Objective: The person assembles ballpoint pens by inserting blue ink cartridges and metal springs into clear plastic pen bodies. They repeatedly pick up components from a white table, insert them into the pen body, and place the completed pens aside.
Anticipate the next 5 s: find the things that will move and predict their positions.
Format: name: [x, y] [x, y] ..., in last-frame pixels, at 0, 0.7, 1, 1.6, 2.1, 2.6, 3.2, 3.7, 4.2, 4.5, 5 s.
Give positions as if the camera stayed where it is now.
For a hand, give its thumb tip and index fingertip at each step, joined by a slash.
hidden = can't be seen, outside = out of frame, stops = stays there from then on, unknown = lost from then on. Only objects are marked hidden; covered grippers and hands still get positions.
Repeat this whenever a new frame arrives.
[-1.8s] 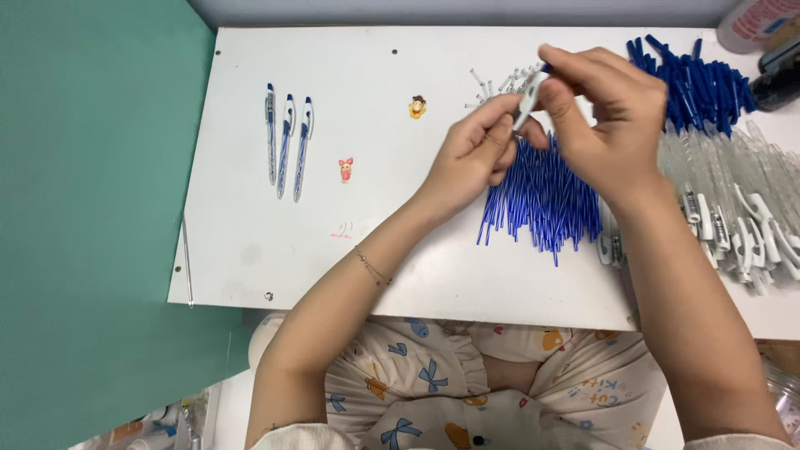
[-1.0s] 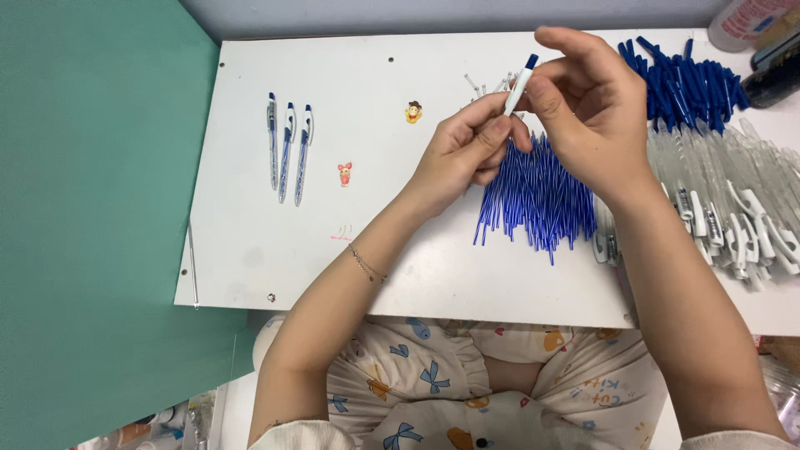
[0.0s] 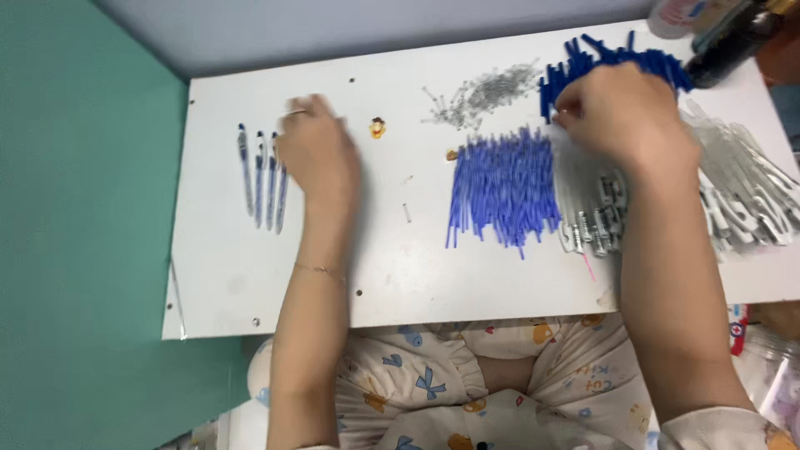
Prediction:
clear pen body with white clip: hidden hidden hidden [613, 191] [601, 72] [559, 61] [557, 66] [534, 82] [461, 126] [451, 156] [455, 164]
dark blue pen plunger: hidden hidden hidden [627, 153] [702, 50] [595, 6] [577, 21] [541, 39] [455, 131] [453, 171] [459, 174]
blue ink cartridge: hidden hidden hidden hidden [477, 151] [435, 91] [442, 97] [427, 89] [394, 118] [405, 132] [404, 136]
left hand: [340, 124]/[310, 106] [462, 166]/[477, 160] [463, 167]/[480, 162] [465, 169]/[484, 172] [474, 175]/[492, 173] [436, 111]/[419, 122] [433, 117]/[436, 117] [422, 115]/[429, 110] [401, 142]/[403, 148] [420, 159]/[420, 156] [421, 163]/[421, 159]
right hand: [569, 115]/[560, 119] [591, 98]/[599, 90] [630, 70]/[637, 83] [614, 189]/[636, 188] [647, 27]/[683, 62] [613, 2]/[609, 2] [589, 19]/[587, 19] [551, 38]/[555, 35] [448, 145]/[440, 131] [425, 171]/[429, 168] [441, 168]/[430, 167]

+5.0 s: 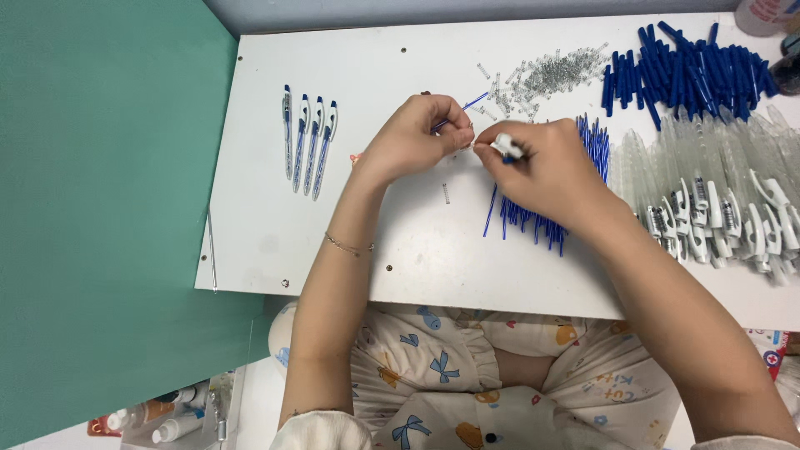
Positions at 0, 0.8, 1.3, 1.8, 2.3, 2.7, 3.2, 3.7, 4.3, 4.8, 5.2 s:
clear pen body with white clip: [508, 148] [508, 146] [526, 133] [519, 145] [500, 182] [482, 223] [530, 139] [542, 107] [562, 109] [556, 129] [539, 143]
dark blue pen plunger: [510, 159] [511, 158] [522, 146] [519, 159] [504, 193] [489, 230] [526, 152] [536, 134] [550, 109] [541, 132] [521, 142]
blue ink cartridge: [455, 114] [448, 116] [454, 101] [447, 111] [434, 139] [435, 110] [480, 121] [457, 83] [469, 81] [418, 58] [424, 67]
small metal spring: [472, 144] [469, 141] [481, 129] hidden hidden hidden [503, 129] [500, 103] [505, 98] [485, 109] [482, 120]
small metal spring: hidden hidden hidden hidden [451, 161] [446, 181] stops
left hand: [469, 144]/[470, 140] [464, 143]/[468, 137] [483, 135]/[483, 128] [468, 145]/[469, 139] [442, 180]/[440, 171] [450, 119]/[455, 111] [511, 132]/[499, 144] [481, 89]/[493, 98] [496, 88]/[509, 89] [418, 51]/[423, 48] [423, 59]/[427, 59]
right hand: [492, 150]/[480, 148] [490, 148]/[484, 134] [491, 130]/[485, 132] [494, 158]/[489, 155] [482, 203]/[474, 197] [477, 239]/[476, 241] [505, 140]/[494, 137] [515, 120]/[511, 99] [506, 111]/[510, 97] [497, 121]/[501, 119] [488, 128]/[494, 124]

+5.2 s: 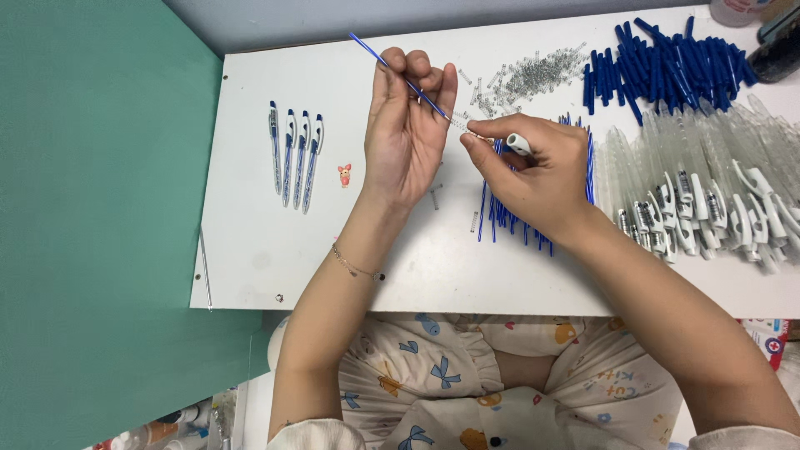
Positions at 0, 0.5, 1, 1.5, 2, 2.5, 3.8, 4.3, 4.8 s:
clear pen body with white clip: [520, 148] [527, 154] [523, 118] [503, 137] [498, 137] [497, 154] [480, 152] [489, 153] [491, 149]
dark blue pen plunger: [502, 148] [511, 150] [513, 117] hidden hidden hidden [567, 64] stops
blue ink cartridge: [401, 79] [425, 81] [419, 68] [427, 77] [459, 60] hidden hidden hidden hidden
small metal spring: [462, 127] [476, 126] [472, 94] [480, 110] [487, 106] hidden hidden hidden hidden
left hand: [400, 71]/[403, 71] [416, 75]/[433, 80] [449, 83]/[459, 79] [463, 95]/[479, 87] [482, 112]/[511, 92] [495, 126]/[524, 112] [489, 126]/[530, 107] [500, 127]/[535, 113] [499, 131]/[524, 109]
right hand: [469, 135]/[474, 131] [476, 133]/[485, 126] [502, 130]/[484, 98] [502, 137]/[465, 122] [495, 142]/[469, 159] [495, 152]/[461, 156] [581, 50]/[578, 7] [591, 43]/[600, 12] [583, 46]/[586, 23]

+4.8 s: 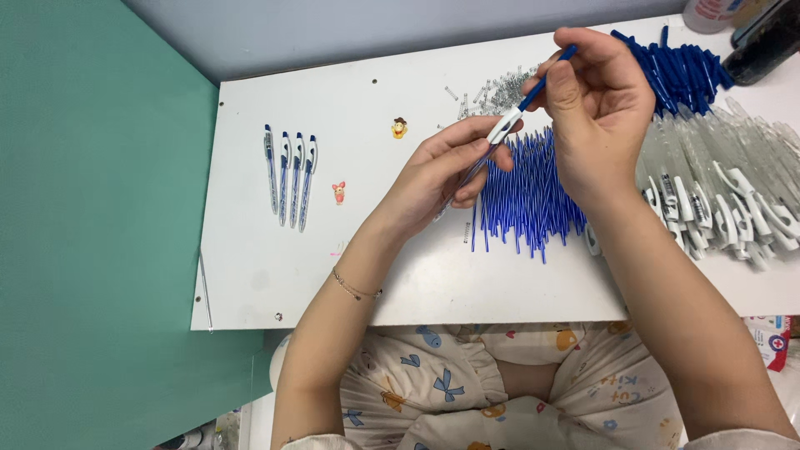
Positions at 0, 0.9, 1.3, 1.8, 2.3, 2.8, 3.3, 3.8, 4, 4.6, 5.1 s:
clear pen body with white clip: [478, 162] [513, 168] [516, 174] [519, 178] [515, 175] [507, 173] [501, 170] [495, 172] [497, 172] [487, 170] [390, 114]
dark blue pen plunger: [546, 79] [527, 108] [524, 105] [523, 100] [524, 100] [522, 101] [519, 103] [505, 111] [505, 113] hidden hidden
left hand: [484, 145]/[507, 122] [512, 167]/[530, 134] [518, 165]/[529, 147] [519, 168]/[528, 134] [518, 165]/[526, 139] [514, 163]/[525, 134] [505, 161]/[521, 132] [501, 155]/[518, 128] [502, 158]/[518, 127] [497, 151]/[515, 115] [423, 134]/[439, 86]
right hand: [556, 62]/[558, 41] [523, 104]/[530, 68] [517, 93]/[523, 70] [515, 88]/[518, 72] [514, 89]/[519, 75] [512, 94]/[520, 78] [515, 103]/[516, 82] [503, 116]/[504, 94] [502, 114]/[503, 99] [505, 113]/[504, 92] [519, 96]/[538, 35]

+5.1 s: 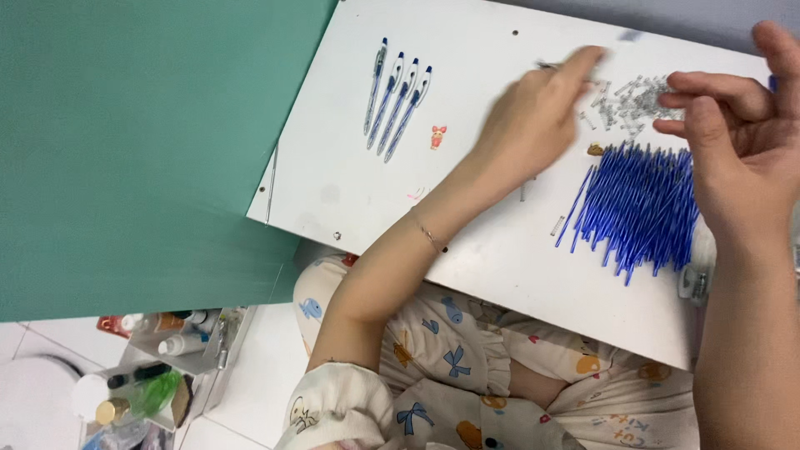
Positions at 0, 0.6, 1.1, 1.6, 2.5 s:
clear pen body with white clip: [569, 63] [416, 104] [428, 133] stops
blue ink cartridge: [574, 206] [574, 206] [574, 206] [575, 204] [666, 38]
small metal spring: [558, 225] [558, 225] [613, 167] [693, 84] [620, 110]
left hand: [553, 104]/[598, 57] [419, 83]/[421, 54] [575, 134]/[591, 130] [564, 166]/[561, 177] [628, 79]/[621, 78]
right hand: [695, 95]/[763, 31] [559, 219]/[547, 202] [561, 204]/[549, 204] [709, 83]/[707, 84] [625, 117]/[626, 116]

